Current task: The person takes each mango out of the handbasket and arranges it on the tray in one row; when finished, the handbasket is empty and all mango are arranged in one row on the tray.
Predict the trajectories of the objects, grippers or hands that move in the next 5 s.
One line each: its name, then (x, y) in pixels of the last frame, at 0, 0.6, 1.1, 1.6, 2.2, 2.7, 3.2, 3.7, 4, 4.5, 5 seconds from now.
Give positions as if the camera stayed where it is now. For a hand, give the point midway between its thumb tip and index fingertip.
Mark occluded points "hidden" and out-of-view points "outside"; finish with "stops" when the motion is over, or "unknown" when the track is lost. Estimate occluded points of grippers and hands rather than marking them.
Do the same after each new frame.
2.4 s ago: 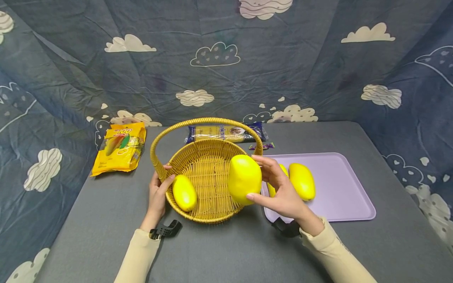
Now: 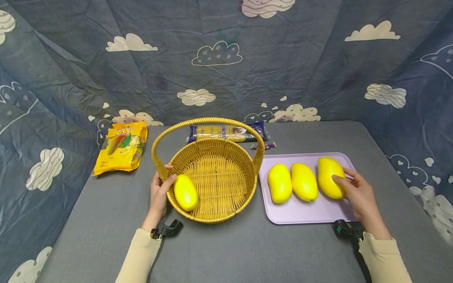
right hand: (344, 172) (343, 176) (342, 176) (348, 172) (333, 170) (298, 176) (252, 175) (214, 172) (202, 177) (192, 181) (189, 183)

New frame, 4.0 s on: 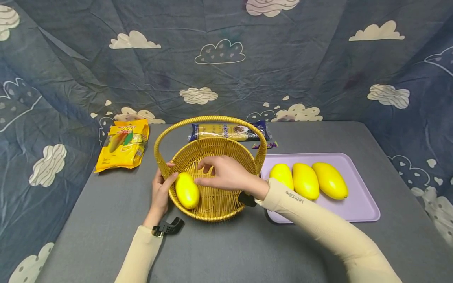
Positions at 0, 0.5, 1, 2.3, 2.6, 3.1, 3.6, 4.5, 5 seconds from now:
yellow mango: (187, 191) (187, 191) (187, 191) (191, 195) (195, 191) (202, 179) (210, 173) (224, 171) (247, 172)
right hand: (204, 176) (194, 180) (191, 181) (193, 187) (197, 184) (206, 171) (215, 164) (232, 161) (257, 162)

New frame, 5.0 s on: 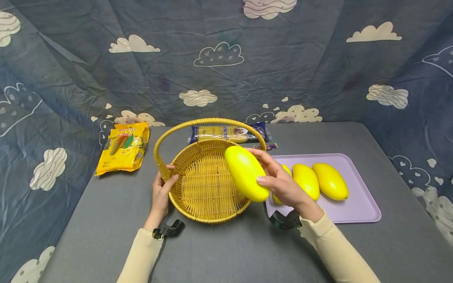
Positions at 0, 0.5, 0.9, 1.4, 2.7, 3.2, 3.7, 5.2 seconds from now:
yellow mango: (246, 174) (269, 179) (285, 177) (311, 169) (356, 164) (358, 170) (359, 174) (352, 180)
right hand: (256, 164) (277, 169) (296, 166) (322, 160) (366, 158) (368, 165) (365, 167) (358, 173)

